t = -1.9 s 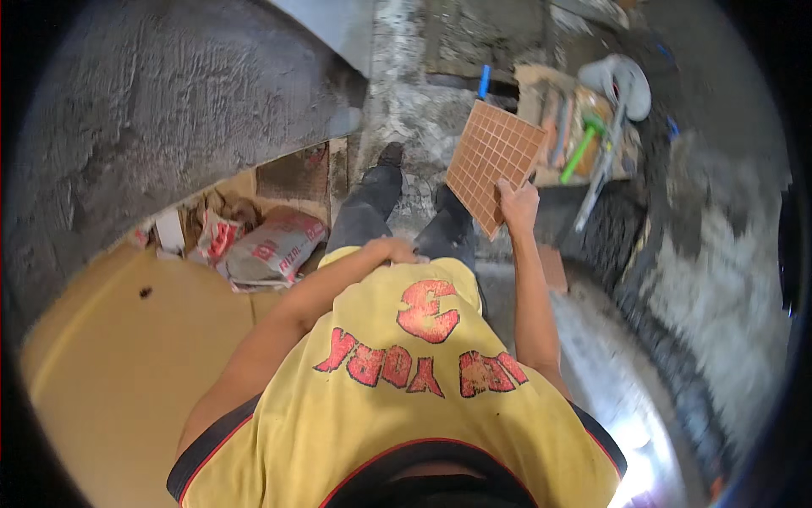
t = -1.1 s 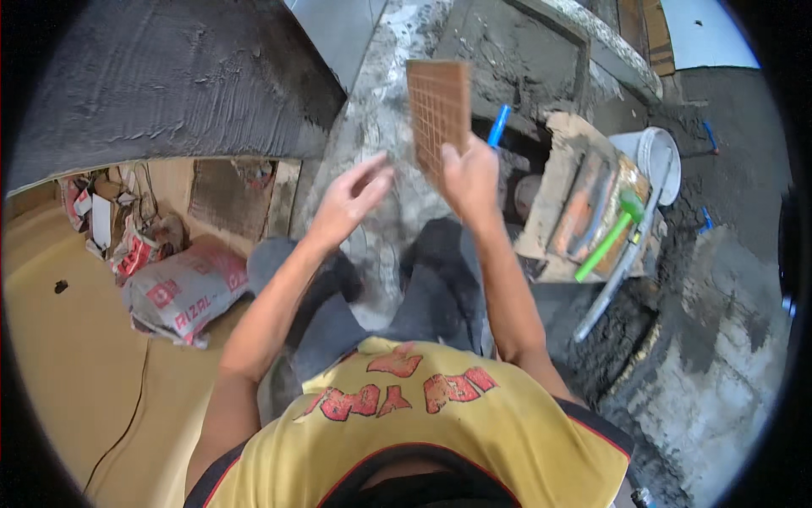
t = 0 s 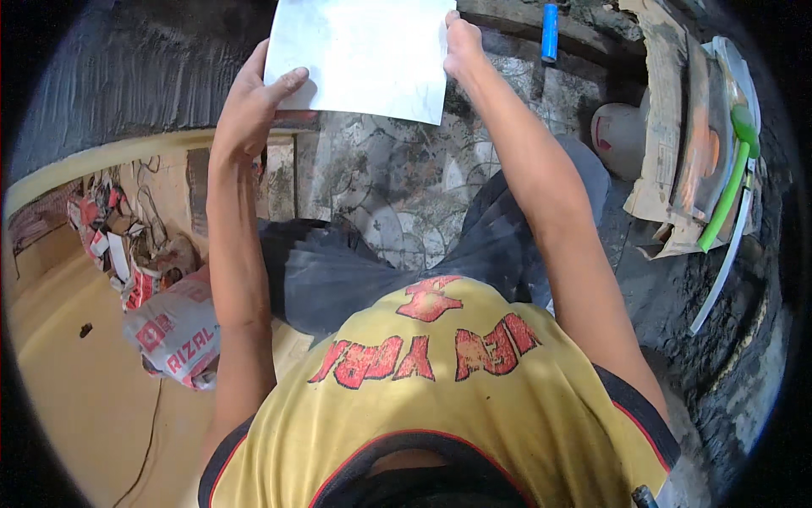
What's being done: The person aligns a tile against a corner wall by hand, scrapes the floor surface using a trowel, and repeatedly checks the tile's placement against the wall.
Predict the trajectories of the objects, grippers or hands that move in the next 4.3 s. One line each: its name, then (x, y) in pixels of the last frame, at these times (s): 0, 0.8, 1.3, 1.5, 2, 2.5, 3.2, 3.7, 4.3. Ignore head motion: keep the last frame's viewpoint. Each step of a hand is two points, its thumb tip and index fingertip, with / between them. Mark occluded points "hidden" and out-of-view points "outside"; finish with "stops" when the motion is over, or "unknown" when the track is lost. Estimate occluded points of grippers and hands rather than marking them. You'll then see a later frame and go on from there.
square gray tile with terracotta back: (360, 53) (343, 82) (295, 88) (304, 83) (312, 77) (310, 74) stops
left hand: (311, 68)/(302, 49) (307, 96)/(305, 92) (272, 96)/(261, 90) (282, 93)/(271, 89) (293, 83)/(281, 78) (283, 86)/(267, 61) (269, 86)/(267, 52) (265, 84)/(258, 58) (267, 80)/(258, 56)
right hand: (448, 11)/(431, 15) (415, 48)/(416, 57) outside outside outside outside (434, 30)/(440, 31) (479, 276)/(471, 244) (486, 257)/(480, 234)

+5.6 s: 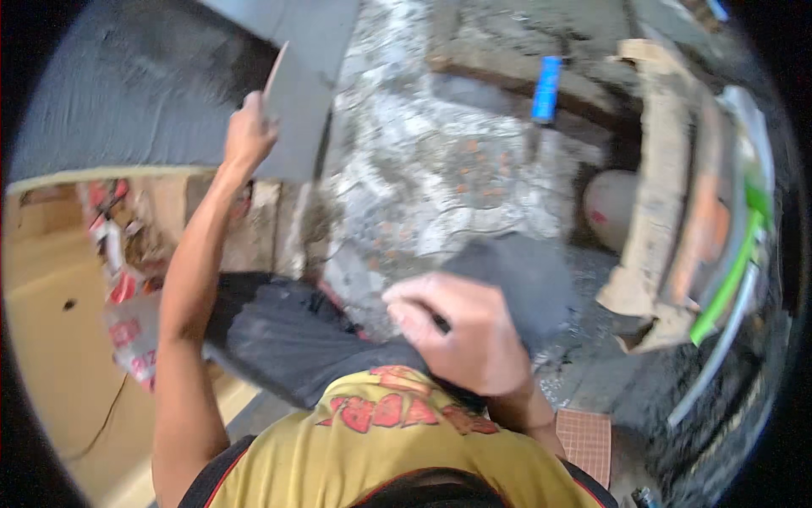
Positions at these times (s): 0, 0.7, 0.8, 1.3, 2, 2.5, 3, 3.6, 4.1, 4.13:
square gray tile with terracotta back: (294, 114) (237, 239) (241, 240) (259, 252) (256, 242) (240, 243) (225, 246) (226, 237) stops
blue-handled trowel: (551, 63) (520, 70) (509, 75) (506, 71) (523, 99) (404, 112) (335, 181) (340, 136) (325, 175) (326, 172)
left hand: (274, 117)/(263, 106) (198, 264)/(199, 246) (205, 260)/(207, 244) (224, 276)/(223, 261) (232, 260)/(231, 242) (223, 269)/(221, 255) (212, 273)/(209, 262) (214, 263)/(213, 254) stops
right hand: (404, 306)/(398, 291) (507, 88)/(531, 90) (502, 101)/(525, 101) (508, 83)/(509, 99) (516, 119)/(537, 111) (406, 125)/(426, 128) (344, 188)/(362, 197) (344, 143)/(370, 154) (334, 185)/(345, 191) (333, 181)/(343, 186)

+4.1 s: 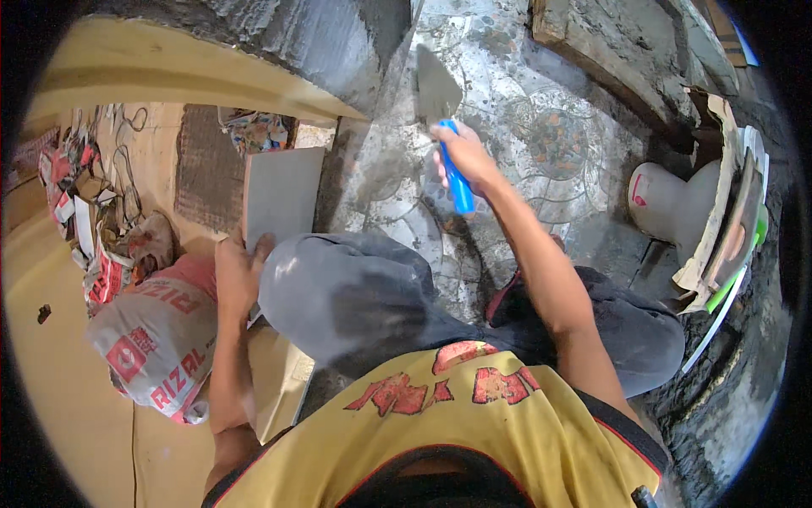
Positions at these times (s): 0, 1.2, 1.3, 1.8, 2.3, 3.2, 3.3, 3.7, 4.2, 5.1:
square gray tile with terracotta back: (282, 198) (282, 193) (282, 193) (278, 194) (277, 189) (277, 191) (280, 192) (282, 189) (198, 192) (217, 197)
blue-handled trowel: (445, 124) (433, 134) (437, 126) (415, 121) (393, 115) (395, 97) (414, 96) (397, 102) (402, 114) (425, 74)
left hand: (268, 239)/(258, 225) (271, 242)/(259, 237) (267, 239)/(256, 236) (265, 238)/(258, 236) (261, 245)/(257, 237) (262, 242)/(258, 228) (263, 243)/(257, 232) (262, 240)/(249, 229) (182, 197)/(178, 198) (206, 182)/(203, 184)
right hand: (429, 133)/(433, 140) (418, 144)/(433, 147) (422, 141)/(439, 140) (400, 135)/(406, 139) (378, 122)/(384, 132) (383, 104)/(386, 118) (398, 98)/(395, 110) (383, 109)/(384, 124) (392, 119)/(388, 136) (406, 78)/(399, 95)

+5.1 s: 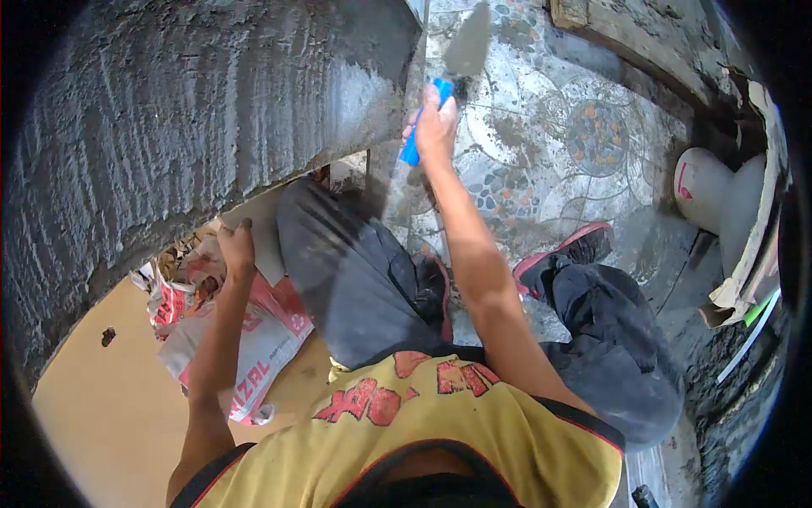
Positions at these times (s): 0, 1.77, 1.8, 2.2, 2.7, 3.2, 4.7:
blue-handled trowel: (444, 83) (412, 124) (419, 123) (418, 128) (436, 124) (430, 127) (434, 136)
right hand: (424, 91)/(422, 107) (409, 129)/(409, 144) (408, 131)/(408, 147) (404, 135)/(405, 150) (420, 130)/(417, 144) (415, 135)/(414, 151) (419, 145)/(416, 162)

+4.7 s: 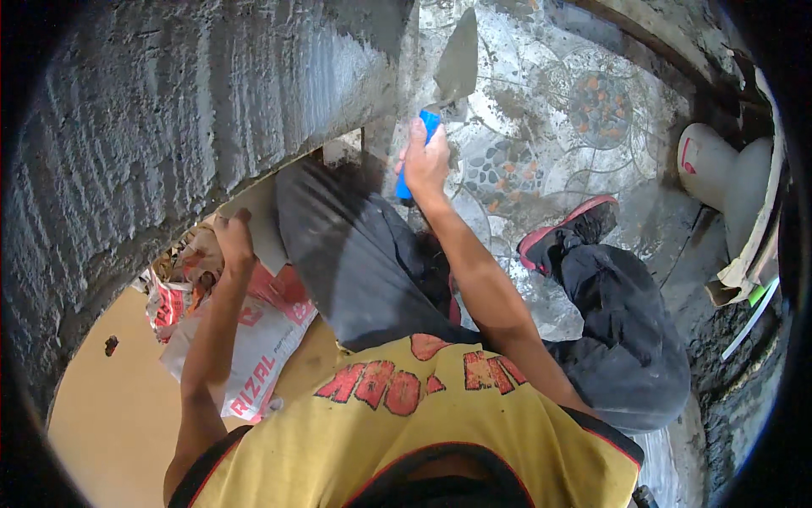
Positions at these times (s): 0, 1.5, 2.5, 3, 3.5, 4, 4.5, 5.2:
blue-handled trowel: (433, 110) (423, 102) (418, 105) (432, 97) (429, 99) (415, 106) (412, 112) (442, 106)
right hand: (417, 120)/(414, 138) (405, 114)/(408, 133) (405, 115)/(411, 127) (406, 106)/(410, 127) (408, 110)/(406, 131) (405, 116)/(407, 135) (400, 120)/(404, 141) (426, 113)/(419, 128)

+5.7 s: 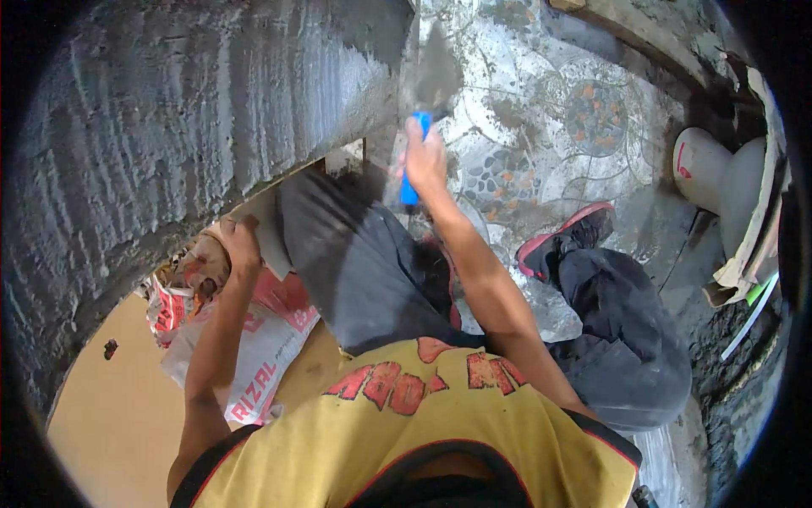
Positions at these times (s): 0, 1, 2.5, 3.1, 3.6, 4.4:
blue-handled trowel: (422, 113) (413, 131) (412, 144) (413, 140) (413, 138) (433, 94)
right hand: (411, 120)/(411, 140) (418, 132)/(414, 150) (405, 150)/(408, 166) (403, 149)/(406, 171) (404, 145)/(404, 167) (417, 108)/(419, 127)

